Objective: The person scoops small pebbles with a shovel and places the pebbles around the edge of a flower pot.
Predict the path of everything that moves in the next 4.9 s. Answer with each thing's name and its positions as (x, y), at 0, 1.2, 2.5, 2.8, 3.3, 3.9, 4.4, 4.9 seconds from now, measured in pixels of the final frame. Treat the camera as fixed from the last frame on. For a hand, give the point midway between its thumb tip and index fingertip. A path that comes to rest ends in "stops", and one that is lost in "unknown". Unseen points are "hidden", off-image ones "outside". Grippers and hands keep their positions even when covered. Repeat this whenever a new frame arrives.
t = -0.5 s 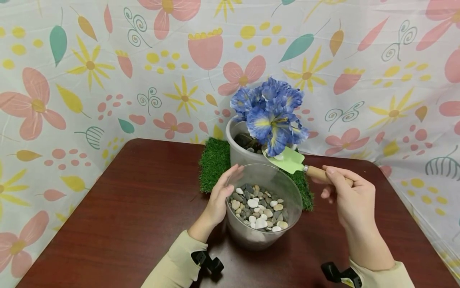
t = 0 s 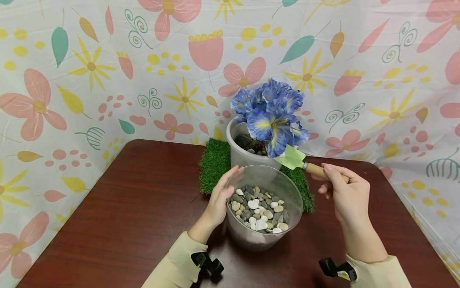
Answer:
green shovel with wooden handle: (302, 164) (301, 156) (298, 150) (298, 149) (311, 155) (311, 166) (311, 169) (304, 180)
right hand: (331, 164) (328, 154) (326, 143) (327, 140) (338, 148) (338, 170) (338, 176) (337, 184)

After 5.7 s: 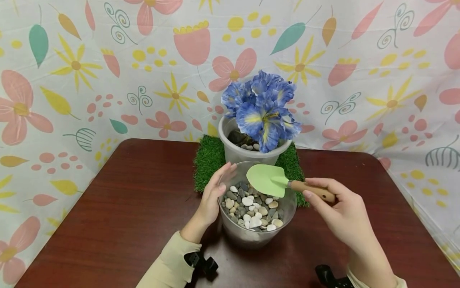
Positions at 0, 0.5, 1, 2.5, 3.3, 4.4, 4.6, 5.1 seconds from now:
green shovel with wooden handle: (285, 183) (272, 194) (260, 207) (259, 208) (262, 208) (262, 209) (263, 209) (271, 208)
right hand: (313, 189) (289, 201) (284, 213) (281, 215) (290, 207) (293, 203) (295, 202) (304, 200)

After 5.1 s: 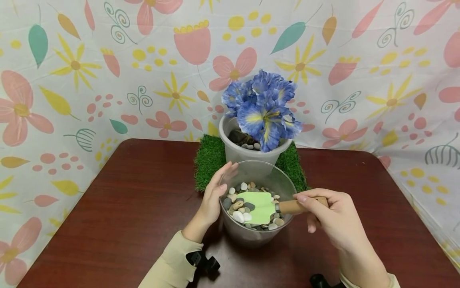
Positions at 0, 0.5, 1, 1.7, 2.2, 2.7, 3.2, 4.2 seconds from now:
green shovel with wooden handle: (272, 207) (277, 204) (280, 199) (281, 195) (281, 191) (281, 185) (281, 178) (284, 164)
scoop of mixed-color pebbles: (242, 210) (245, 205) (247, 199) (248, 193) (249, 187) (250, 179) (250, 171) (254, 156)
right hand: (305, 199) (311, 196) (315, 193) (317, 189) (317, 185) (316, 181) (316, 175) (318, 161)

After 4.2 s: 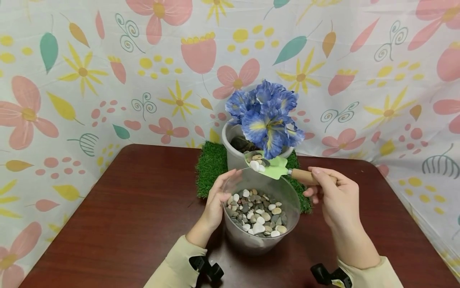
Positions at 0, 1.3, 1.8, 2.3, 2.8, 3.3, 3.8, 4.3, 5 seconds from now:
green shovel with wooden handle: (286, 170) (284, 157) (286, 153) (292, 142) (291, 148) (288, 157) (286, 162) (287, 164) (288, 166)
scoop of mixed-color pebbles: (257, 162) (255, 154) (255, 152) hidden hidden hidden hidden hidden hidden
right hand: (319, 167) (311, 151) (305, 143) (303, 129) (315, 135) (317, 150) (318, 163) (318, 166) (322, 167)

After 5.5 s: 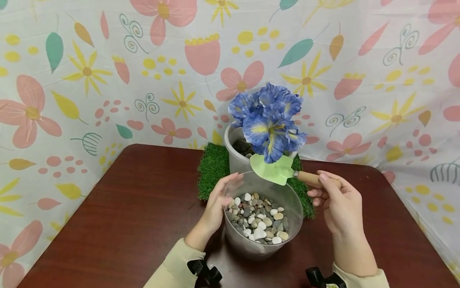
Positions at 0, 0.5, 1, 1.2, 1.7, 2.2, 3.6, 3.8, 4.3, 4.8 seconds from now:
green shovel with wooden handle: (292, 174) (291, 175) (291, 176) (291, 177) (288, 187) (288, 197) (273, 211) (274, 214) (275, 216) (279, 221)
right hand: (328, 173) (328, 174) (328, 174) (329, 175) (326, 181) (319, 188) (304, 208) (303, 213) (306, 215) (309, 215)

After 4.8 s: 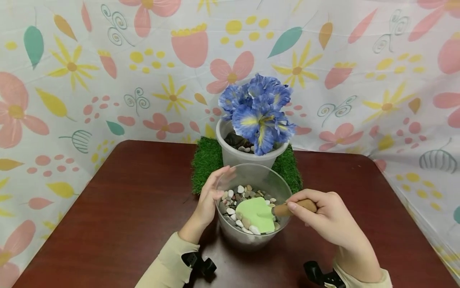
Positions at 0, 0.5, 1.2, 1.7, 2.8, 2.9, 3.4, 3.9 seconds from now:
green shovel with wooden handle: (270, 213) (270, 211) (261, 206) (267, 205) stops
right hand: (299, 206) (297, 200) (292, 193) (298, 189) (303, 187) stops

